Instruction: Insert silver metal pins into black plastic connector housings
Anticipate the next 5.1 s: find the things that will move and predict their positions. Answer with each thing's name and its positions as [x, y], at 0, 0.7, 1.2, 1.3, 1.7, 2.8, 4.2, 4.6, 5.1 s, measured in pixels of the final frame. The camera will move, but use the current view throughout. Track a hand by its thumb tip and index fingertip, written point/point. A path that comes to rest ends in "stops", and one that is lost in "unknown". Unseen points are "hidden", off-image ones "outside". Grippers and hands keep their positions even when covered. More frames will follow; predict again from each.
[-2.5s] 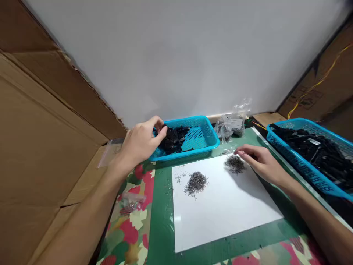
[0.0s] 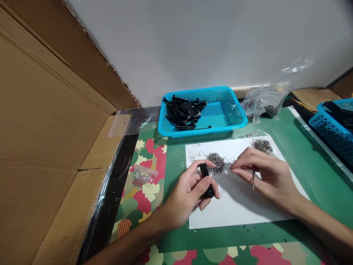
black plastic connector housing: [207, 181] [208, 185] [210, 175] [211, 174] [211, 175] [209, 179] [219, 180] stops
thin metal insertion tool: [254, 177] [250, 156] [242, 153] [242, 154] [242, 156] [236, 186] [239, 214] [238, 213] [239, 209]
left hand: [212, 174]/[214, 168] [212, 176]/[219, 192] [217, 182]/[223, 169] [217, 181]/[222, 167] [218, 181]/[222, 174] [221, 185]/[219, 193] [219, 183]/[231, 175] [221, 184]/[230, 180] [218, 181]/[226, 176]
right hand: [236, 169]/[232, 172] [241, 154]/[241, 157] [235, 155]/[234, 157] [233, 157]/[233, 157] [235, 159]/[234, 160] [230, 190]/[227, 191] [235, 201]/[221, 199] [234, 199]/[221, 200] [234, 196]/[220, 193]

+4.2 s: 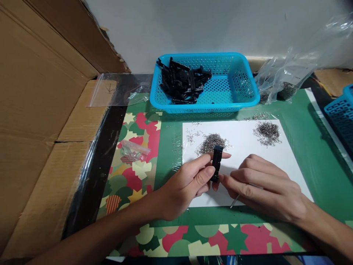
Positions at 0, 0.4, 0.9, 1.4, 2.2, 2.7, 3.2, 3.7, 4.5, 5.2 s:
black plastic connector housing: [216, 163] [217, 165] [215, 164] [224, 169] [217, 168] [217, 170] [213, 174] [217, 175] [211, 173] [213, 153]
thin metal insertion tool: [236, 199] [234, 198] [236, 194] [246, 182] [245, 175] [248, 157] [233, 159] [231, 165] [227, 164] [242, 141]
left hand: [216, 166]/[229, 158] [219, 167]/[227, 163] [215, 164]/[223, 159] [216, 165]/[229, 159] [215, 175]/[216, 168] [215, 174]/[216, 169] [216, 175]/[215, 175] [215, 175]/[215, 179] [216, 174]/[218, 177] [203, 164]/[204, 159]
right hand: [232, 185]/[218, 183] [230, 183]/[217, 184] [231, 180]/[217, 177] [239, 171]/[226, 172] [239, 168]/[225, 167] [237, 161]/[233, 171] [225, 167]/[222, 170] [224, 169]/[221, 177] [224, 170]/[218, 177] [232, 144]/[229, 142]

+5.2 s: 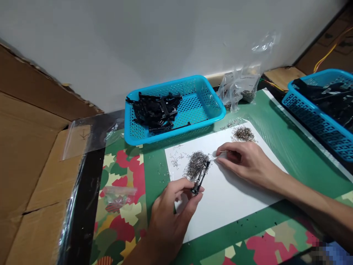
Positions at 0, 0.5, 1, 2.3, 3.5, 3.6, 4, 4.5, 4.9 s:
black plastic connector housing: [201, 177] [191, 171] [193, 172] [195, 171] [195, 170] stops
thin metal insertion tool: [227, 153] [226, 153] [227, 153] [248, 134] [244, 164] [253, 148] [254, 147] [249, 157] [248, 155]
left hand: [194, 192]/[193, 187] [191, 188]/[190, 185] [193, 190]/[194, 189] [194, 190]/[205, 188] stops
right hand: [218, 159]/[216, 157] [220, 157]/[218, 160] [220, 157]/[221, 161] [239, 138]/[241, 139] [244, 166]/[239, 166] [246, 156]/[243, 156] [246, 151]/[246, 153] [243, 163]/[241, 164] [241, 162]/[242, 167]

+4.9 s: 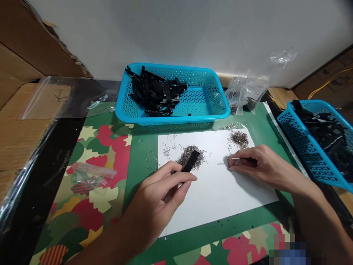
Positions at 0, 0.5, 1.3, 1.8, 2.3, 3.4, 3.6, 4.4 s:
black plastic connector housing: [189, 164] [190, 164] [203, 186] [206, 190] stops
thin metal insertion tool: [239, 160] [251, 150] [236, 163] [226, 170] [222, 172] [235, 159] [229, 162] [225, 166]
left hand: [184, 183]/[196, 183] [184, 183]/[196, 182] [197, 202]/[209, 194] [189, 206]/[211, 210] [186, 206]/[210, 208] [183, 206]/[212, 195] [183, 206]/[214, 194] [184, 203]/[215, 192]
right hand: [232, 165]/[232, 170] [239, 155]/[238, 158] [221, 170]/[222, 175] [212, 176]/[213, 181] [208, 176]/[222, 190] [229, 155]/[225, 171] [218, 166]/[221, 176] [214, 172]/[215, 178]

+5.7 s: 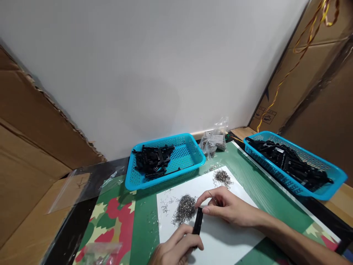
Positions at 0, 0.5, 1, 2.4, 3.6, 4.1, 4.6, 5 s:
black plastic connector housing: hidden hidden hidden [156, 181] [188, 222] [192, 232] [190, 230] [186, 228]
thin metal insertion tool: [213, 199] hidden hidden hidden [227, 207] [218, 206] [214, 234] [225, 264]
right hand: [201, 213]/[198, 213] [258, 129]/[264, 134] [216, 136]/[216, 139] [161, 183]/[170, 181] [227, 205]/[224, 209] [213, 211]/[218, 214] [203, 243]/[204, 248] [217, 249]/[199, 238]

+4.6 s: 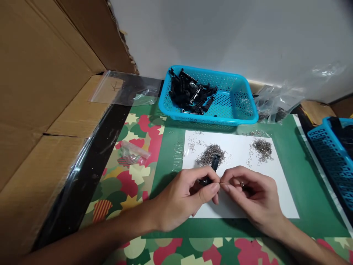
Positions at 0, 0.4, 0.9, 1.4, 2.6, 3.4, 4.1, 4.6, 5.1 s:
black plastic connector housing: [211, 170] [209, 167] [211, 167] [219, 174] [219, 177] [220, 177] [221, 183] stops
thin metal insertion tool: [240, 186] [244, 213] [229, 214] [253, 178] [235, 175] [232, 179] [248, 166] [241, 167] [242, 166]
left hand: [221, 186]/[220, 196] [219, 180]/[214, 191] [219, 180]/[216, 193] [219, 184]/[224, 198] [220, 183]/[223, 201] [222, 181]/[219, 201] [222, 183]/[218, 205] stops
right hand: [223, 186]/[223, 190] [232, 195]/[224, 183] [235, 197]/[216, 177] [237, 173]/[234, 172] [230, 177]/[226, 181] [228, 176]/[225, 182] [246, 153]/[240, 178] [227, 168]/[229, 178] [226, 170]/[227, 178]

